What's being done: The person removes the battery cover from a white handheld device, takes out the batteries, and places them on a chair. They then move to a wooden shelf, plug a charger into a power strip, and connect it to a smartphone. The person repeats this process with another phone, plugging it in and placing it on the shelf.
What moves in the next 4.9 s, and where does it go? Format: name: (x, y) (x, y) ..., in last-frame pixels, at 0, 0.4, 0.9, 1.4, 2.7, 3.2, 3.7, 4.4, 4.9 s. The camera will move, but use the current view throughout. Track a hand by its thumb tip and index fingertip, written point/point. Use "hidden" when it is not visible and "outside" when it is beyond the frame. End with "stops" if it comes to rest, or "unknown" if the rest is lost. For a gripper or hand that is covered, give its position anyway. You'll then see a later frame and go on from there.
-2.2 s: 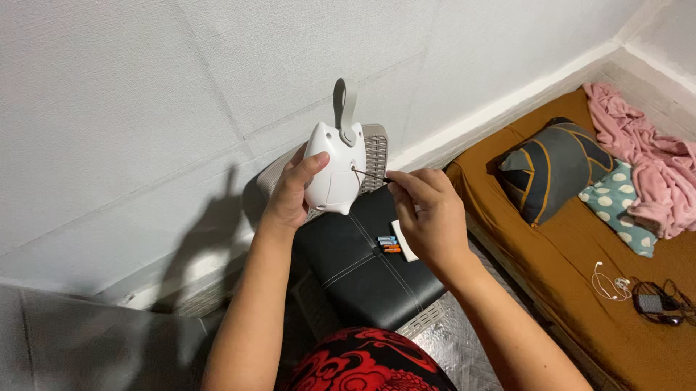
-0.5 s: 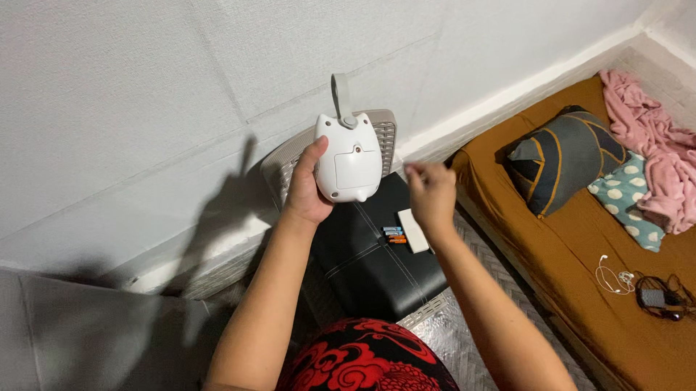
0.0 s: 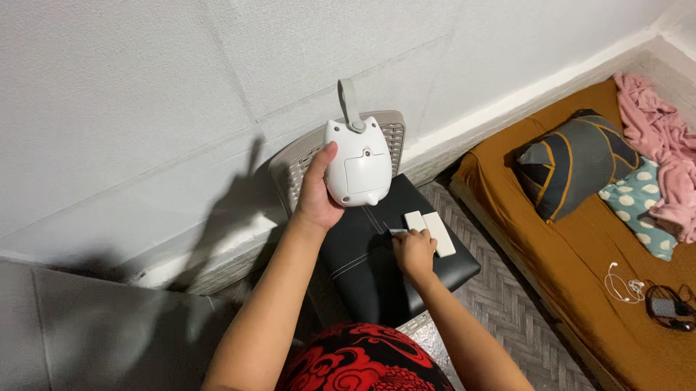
white owl-shaped device with gray strap: (358, 163) (359, 163) (363, 165) (369, 167) (366, 170) (344, 167) (339, 169) (338, 174) (341, 175)
white battery cover: (365, 173) (366, 173) (374, 178) (378, 182) (381, 179) (403, 166) (398, 202) (390, 227) (389, 228)
left hand: (330, 146)/(353, 137) (331, 147)/(354, 138) (337, 150)/(361, 142) (347, 152)/(369, 147) (342, 150)/(366, 146) (314, 152)/(338, 142) (309, 155)/(332, 147) (311, 159)/(335, 154) (314, 160)/(337, 156)
right hand: (395, 239)/(398, 237) (393, 251)/(396, 245) (413, 184)/(409, 174) (408, 170)/(385, 156) (402, 170)/(395, 155) (423, 160)/(417, 150) (412, 202)/(412, 195) (400, 230)/(401, 220) (401, 230)/(403, 219)

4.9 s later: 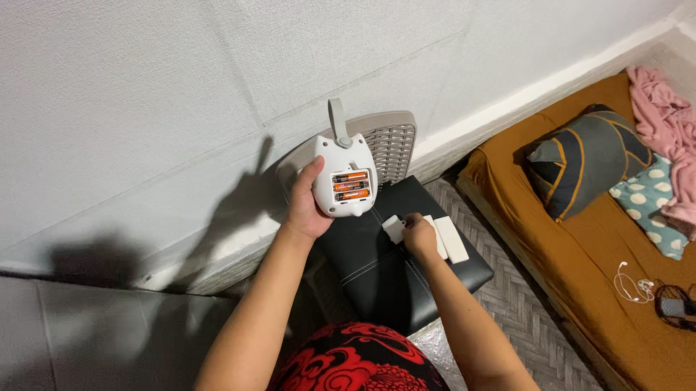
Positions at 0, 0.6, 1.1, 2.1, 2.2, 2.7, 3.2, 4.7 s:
white owl-shaped device with gray strap: (345, 176) (353, 173) (360, 172) (387, 171) (385, 167) (383, 164) (387, 164) (377, 161)
orange AA battery: (350, 177) (359, 175) (364, 175) (392, 172) (392, 171) (399, 178) (401, 181) (391, 166)
orange AA battery: (351, 186) (360, 185) (365, 186) (403, 176) (401, 175) (411, 164) hidden hidden
orange AA battery: (352, 195) (361, 195) (366, 196) (411, 182) (410, 180) hidden hidden hidden
left hand: (316, 160)/(341, 155) (324, 160)/(350, 152) (321, 157)/(354, 148) (357, 181)/(370, 151) (361, 182)/(377, 153) (371, 196)/(362, 139) (378, 202)/(368, 138) (363, 181)/(380, 156)
right hand: (406, 230)/(408, 218) (407, 187)/(405, 180) (395, 189)/(400, 167) (411, 153)/(415, 130) (409, 152)/(416, 129) (403, 164)/(426, 131) (409, 166)/(427, 131) (407, 171)/(395, 149)

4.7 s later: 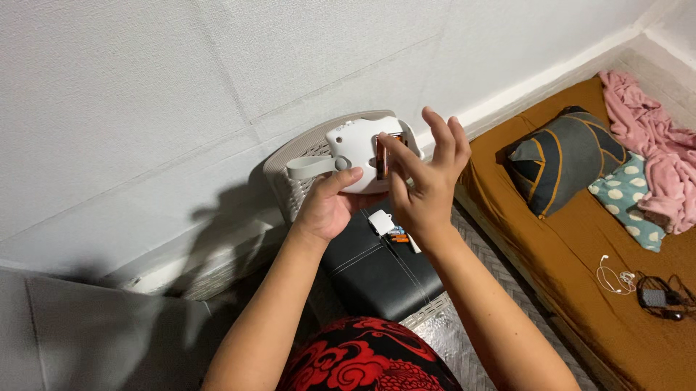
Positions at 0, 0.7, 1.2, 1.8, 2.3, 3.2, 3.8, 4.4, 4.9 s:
white owl-shaped device with gray strap: (368, 154) (362, 153) (347, 151) (353, 152) (351, 152) (354, 154) (353, 156) (356, 153) (366, 161)
orange AA battery: (381, 157) (385, 146) (414, 143) hidden hidden hidden hidden (400, 217) (400, 217)
orange AA battery: hidden hidden (361, 149) (364, 150) (363, 150) (367, 152) (366, 153) (370, 154) (377, 174)
orange AA battery: hidden hidden (368, 146) (372, 148) (371, 147) (374, 149) (373, 151) (378, 151) (385, 176)
left hand: (355, 172)/(370, 151) (352, 166)/(365, 152) (334, 162)/(341, 146) (337, 163)/(345, 148) (338, 162)/(347, 152) (341, 165)/(349, 153) (339, 167)/(350, 155) (340, 171)/(351, 148) (342, 171)/(356, 154)
right hand: (396, 161)/(384, 141) (380, 161)/(386, 140) (419, 149)/(426, 144) (403, 198)/(407, 197) (396, 207)/(398, 203) (403, 213)/(397, 214) (403, 220)/(398, 216) (409, 154)/(398, 149) (389, 153)/(391, 125)

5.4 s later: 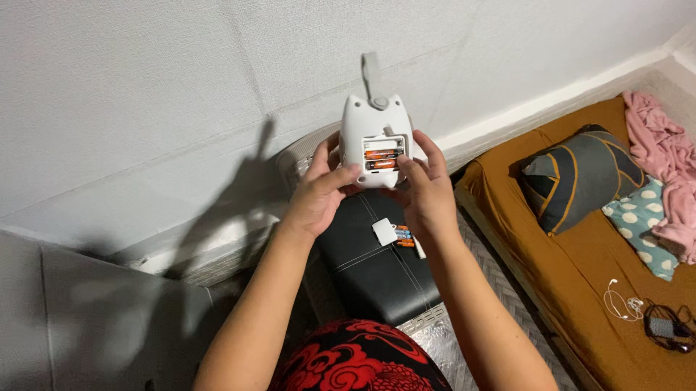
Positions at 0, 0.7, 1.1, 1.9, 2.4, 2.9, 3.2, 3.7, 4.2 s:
orange AA battery: (384, 154) (377, 160) (374, 160) (379, 159) (382, 167) (385, 168) (382, 167) (380, 155) (377, 158)
orange AA battery: (383, 164) (373, 170) (370, 170) (369, 161) hidden hidden hidden (371, 163) (371, 168)
left hand: (355, 168)/(349, 131) (368, 180)/(350, 123) (375, 184)/(350, 116) (375, 175)/(361, 116) (385, 181)/(368, 117) (378, 169)/(366, 123) (373, 166)/(363, 124) (355, 147)/(354, 122) (358, 147)/(359, 128)
right hand: (403, 159)/(415, 134) (388, 157)/(416, 121) (377, 164)/(413, 123) (384, 155)/(392, 134) (392, 153)/(387, 141) (394, 164)/(382, 146) (393, 157)/(391, 138) (395, 163)/(446, 130) (378, 163)/(375, 145)

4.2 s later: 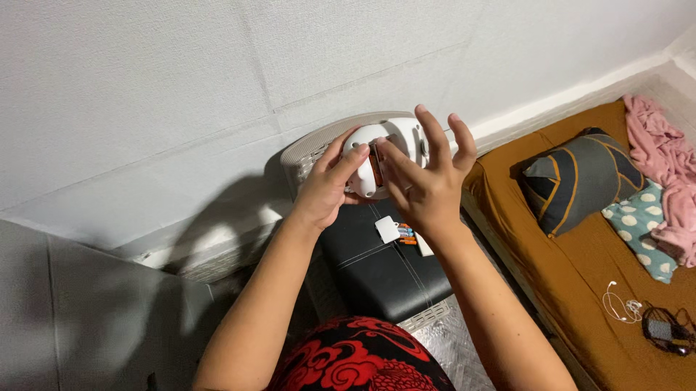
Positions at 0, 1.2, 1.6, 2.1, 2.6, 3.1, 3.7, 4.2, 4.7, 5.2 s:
white owl-shaped device with gray strap: (382, 155) (367, 152) (371, 153) (376, 154) (374, 152) (374, 151) (375, 149) (374, 140) (380, 139) (375, 141)
orange AA battery: (382, 159) (434, 147) hidden hidden hidden hidden hidden hidden (404, 221) (404, 221)
orange AA battery: (375, 168) (357, 164) (361, 164) (367, 166) (365, 166) (364, 165) (363, 168) (365, 161) (394, 163) (397, 160)
left hand: (363, 147)/(363, 128) (340, 146)/(344, 132) (345, 146)/(349, 135) (351, 145)/(355, 135) (347, 148)/(353, 135) (345, 147)/(349, 135) (345, 154)/(349, 133) (342, 152)/(354, 130) (373, 180)/(358, 138) (372, 182)/(356, 133)
right hand: (383, 163)/(380, 145) (433, 151)/(435, 143) (405, 201)/(403, 191) (399, 212)/(397, 212) (402, 219)/(396, 215) (406, 238)/(400, 222) (404, 211)/(400, 208) (402, 161)/(394, 148) (412, 135)/(412, 118) (400, 126)/(401, 105)

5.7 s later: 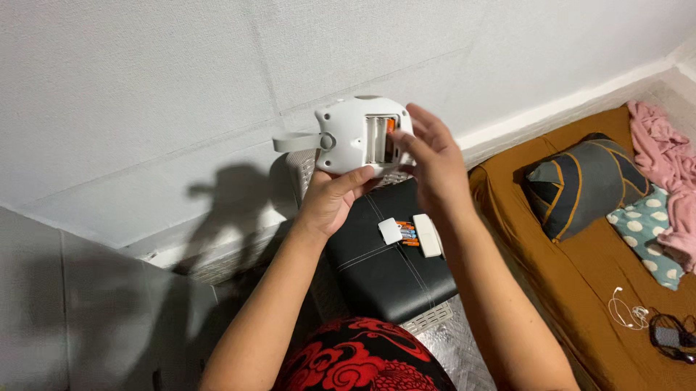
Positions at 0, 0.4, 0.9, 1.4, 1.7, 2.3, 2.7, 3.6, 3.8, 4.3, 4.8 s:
white owl-shaped device with gray strap: (364, 136) (370, 141) (376, 145) (377, 150) (375, 148) (366, 143) (368, 143) (357, 144) (361, 145) (368, 147) (368, 149)
orange AA battery: (390, 138) (399, 142) (404, 151) (404, 152) (405, 152) (397, 141) (397, 141) (431, 136) (418, 162) hidden hidden
left hand: (367, 169)/(357, 138) (366, 173)/(357, 140) (373, 180)/(373, 154) (376, 181)/(368, 141) (373, 177)/(371, 151) (364, 168)/(362, 140) (365, 166)/(363, 142) (353, 157)/(349, 142) stops
right hand: (399, 134)/(409, 108) (406, 134)/(410, 112) (410, 135)/(412, 112) (414, 139)/(410, 119) (416, 135)/(409, 114) (405, 142)/(409, 113) (406, 143)/(400, 123) (440, 128)/(445, 116) (422, 157)/(424, 150) (406, 203)/(405, 197) (404, 215)/(399, 213)

